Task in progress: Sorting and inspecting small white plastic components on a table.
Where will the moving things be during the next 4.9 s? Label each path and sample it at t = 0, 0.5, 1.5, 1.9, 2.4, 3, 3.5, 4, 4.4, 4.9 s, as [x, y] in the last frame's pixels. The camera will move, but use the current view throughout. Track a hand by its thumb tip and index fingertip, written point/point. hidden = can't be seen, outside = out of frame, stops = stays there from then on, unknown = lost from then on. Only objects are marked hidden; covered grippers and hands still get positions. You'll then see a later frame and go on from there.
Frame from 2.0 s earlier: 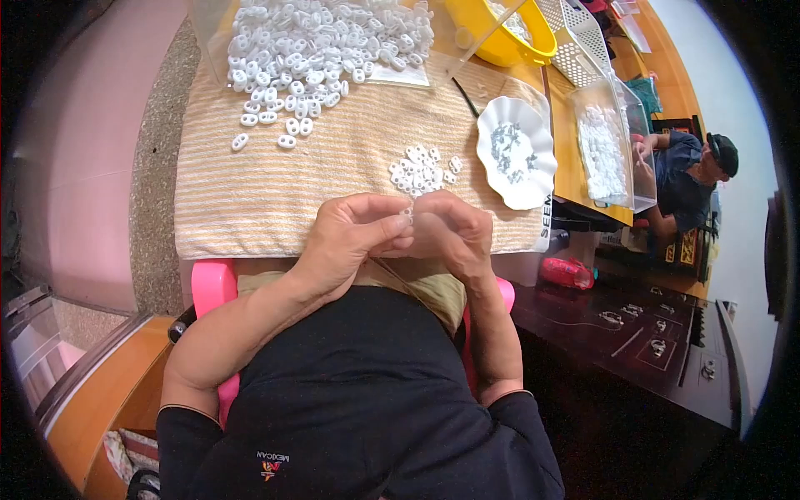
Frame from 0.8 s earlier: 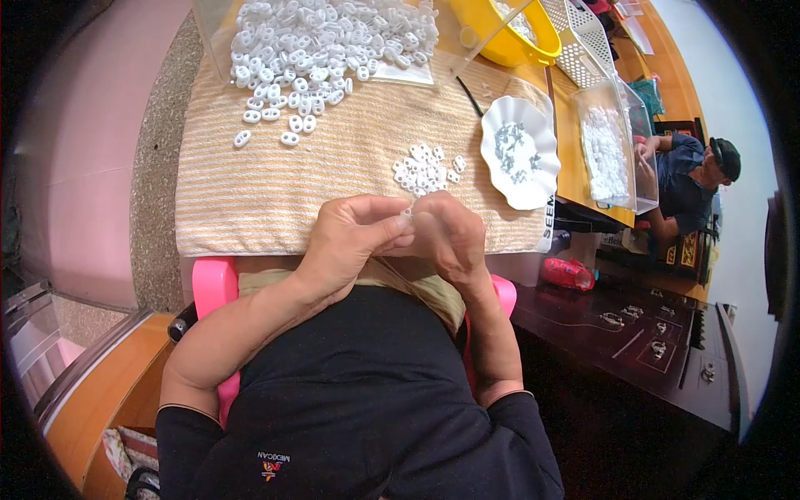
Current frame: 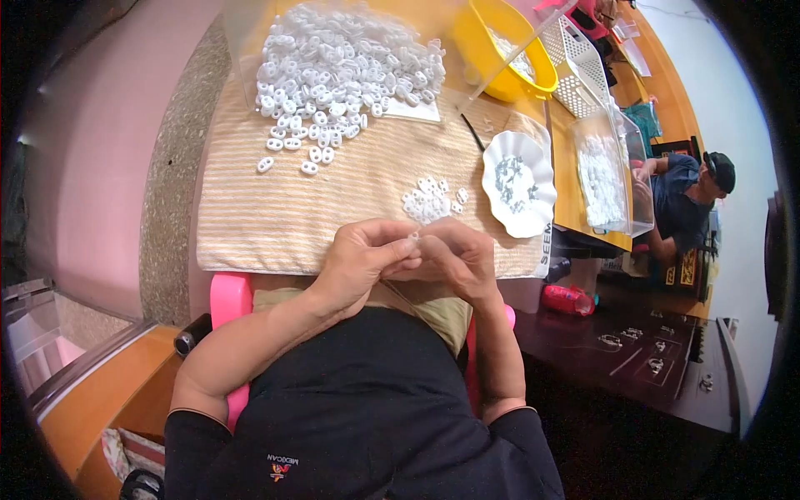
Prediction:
small white plastic cord lock insert: [414, 236] [405, 224] stops
white oval two-hole cord lock shell: hidden hidden hidden [388, 157] [387, 160] hidden hidden [430, 196] [424, 213] [422, 219]
left hand: [411, 240]/[418, 234] [399, 229]/[405, 218] stops
right hand: [426, 242]/[423, 240] [400, 147]/[403, 133] [393, 157]/[392, 151] [413, 153]/[404, 139] [393, 166]/[396, 156] [415, 158]/[404, 152] [420, 169]/[408, 152] [433, 212]/[427, 187] [425, 227]/[421, 200] [425, 234]/[416, 210]

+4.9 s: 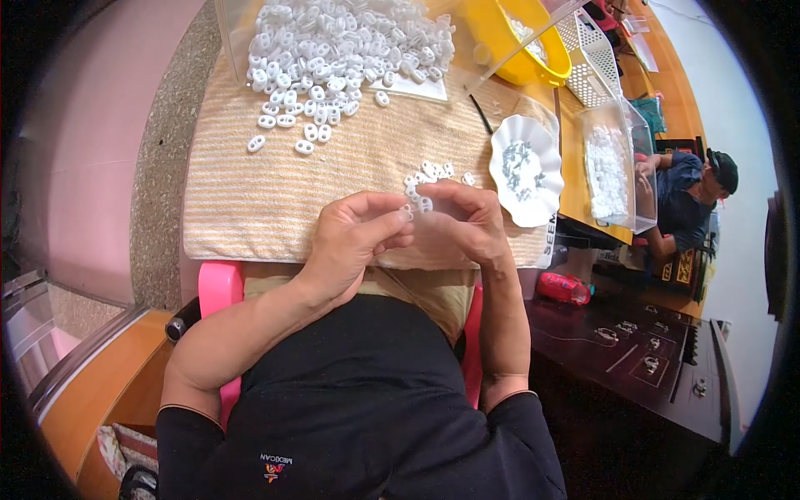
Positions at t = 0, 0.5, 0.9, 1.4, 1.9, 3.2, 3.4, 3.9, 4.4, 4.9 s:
small white plastic cord lock insert: [408, 211] [407, 211] [408, 212] [409, 212] [409, 212] [417, 215] [418, 217] [419, 229] hidden hidden
white oval two-hole cord lock shell: [425, 204] [426, 206] [426, 207] [426, 208] [422, 211] [425, 217] [426, 220] [426, 230] [421, 222] hidden
left hand: [400, 214]/[407, 205] [400, 215]/[406, 206] [403, 214]/[408, 206] [404, 215]/[409, 206] [404, 217]/[408, 206] [411, 217]/[409, 213] [413, 221]/[406, 220] [418, 231]/[408, 233] [414, 225]/[409, 226] [413, 226]/[412, 218]
right hand: [428, 220]/[419, 194] [428, 221]/[419, 195] [428, 221]/[420, 196] [428, 222]/[421, 196] [423, 225]/[416, 199] [425, 230]/[415, 202] [424, 233]/[415, 207] [427, 245]/[416, 221] [420, 239]/[413, 217] [513, 159]/[514, 147]

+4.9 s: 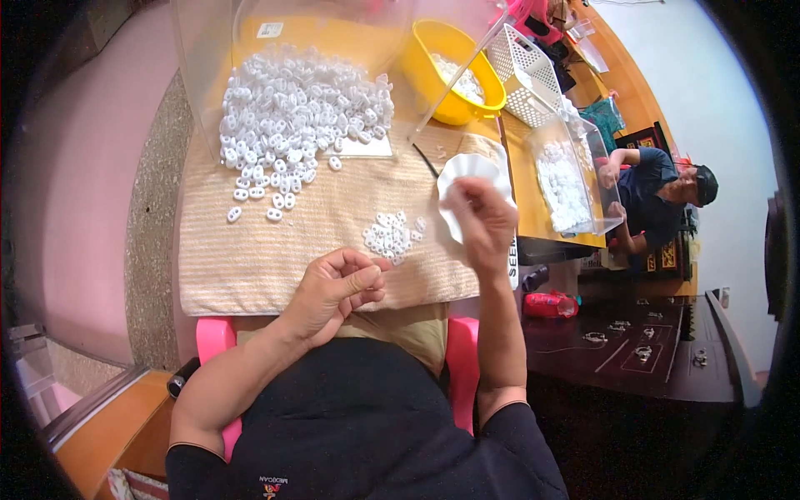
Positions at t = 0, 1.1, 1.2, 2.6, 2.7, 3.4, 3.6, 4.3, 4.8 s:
small white plastic cord lock insert: hidden hidden hidden hidden hidden [378, 255] [373, 259] [373, 263] [372, 271]
right hand: [452, 197]/[452, 186] [435, 135]/[438, 128] [386, 165]/[389, 156] [392, 225]/[392, 220] [391, 225]/[392, 220] [388, 251]/[390, 243] [382, 268]/[383, 260] [372, 277]/[380, 267] [465, 237]/[467, 224]

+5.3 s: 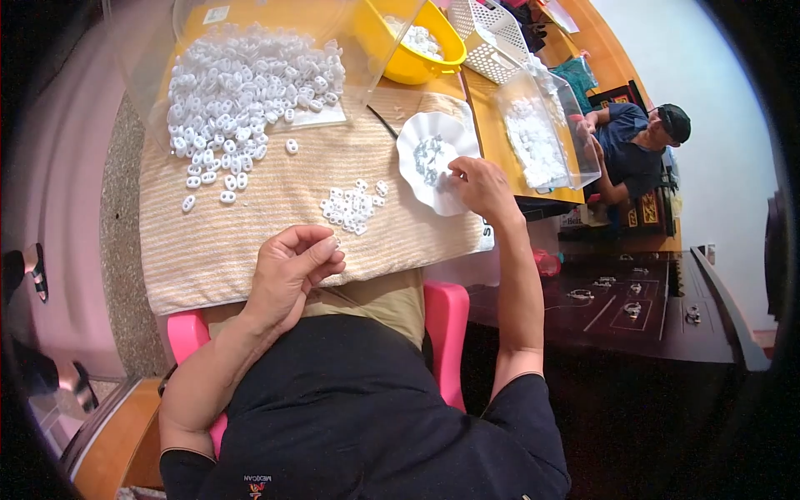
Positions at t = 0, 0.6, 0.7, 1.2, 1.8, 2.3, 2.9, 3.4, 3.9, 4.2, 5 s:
tiny metal spring: hidden [453, 170] [449, 171] [349, 229] [342, 236] [340, 238] hidden hidden hidden hidden hidden
right hand: [459, 175]/[456, 167] [457, 176]/[454, 169] [454, 178]/[451, 172] [358, 235]/[355, 227] [350, 240]/[346, 236] [347, 242]/[344, 241] [347, 243]/[343, 246] [348, 234]/[340, 234] [303, 165]/[296, 154] [283, 157]/[270, 148] [337, 160]/[333, 149]

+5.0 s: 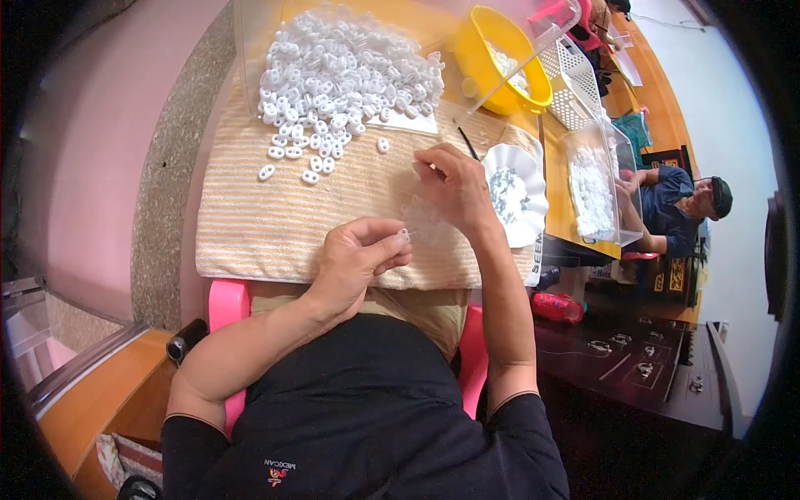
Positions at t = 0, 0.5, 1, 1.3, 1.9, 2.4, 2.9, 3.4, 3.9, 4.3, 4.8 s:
white oval two-hole cord lock shell: hidden hidden hidden hidden [421, 224] [417, 229] [417, 230] [415, 232] stops
right hand: [422, 169]/[420, 157] [430, 175]/[426, 162] [425, 168]/[419, 159] [422, 174]/[419, 162] [427, 236]/[418, 214] [423, 238]/[413, 217] [422, 239]/[412, 217] [421, 240]/[410, 220] [418, 245]/[407, 225] stops

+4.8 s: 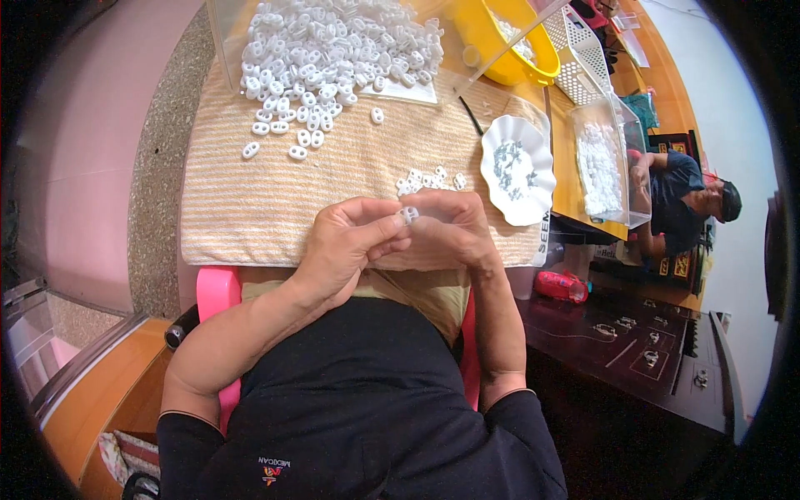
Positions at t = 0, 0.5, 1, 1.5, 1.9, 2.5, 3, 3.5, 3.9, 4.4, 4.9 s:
white oval two-hole cord lock shell: [411, 215] [417, 215] [418, 226] [413, 234] [426, 210] [572, 75] hidden hidden hidden hidden hidden
left hand: [397, 218]/[401, 211] [403, 219]/[401, 213] [408, 229]/[400, 232] [404, 236]/[399, 237] [400, 217]/[397, 220] [404, 221]/[400, 220] [402, 219]/[400, 219] [400, 217]/[397, 217] [384, 204]/[384, 205] [384, 204]/[386, 189] [400, 197]/[399, 183]
right hand: [414, 224]/[404, 206] [418, 225]/[405, 207] [419, 236]/[407, 221] [413, 246]/[402, 225] [429, 210]/[424, 202] [561, 66]/[570, 59] [420, 127]/[419, 114] [405, 113]/[403, 102] [454, 145]/[456, 135] [453, 207]/[456, 196] [458, 236]/[464, 229]

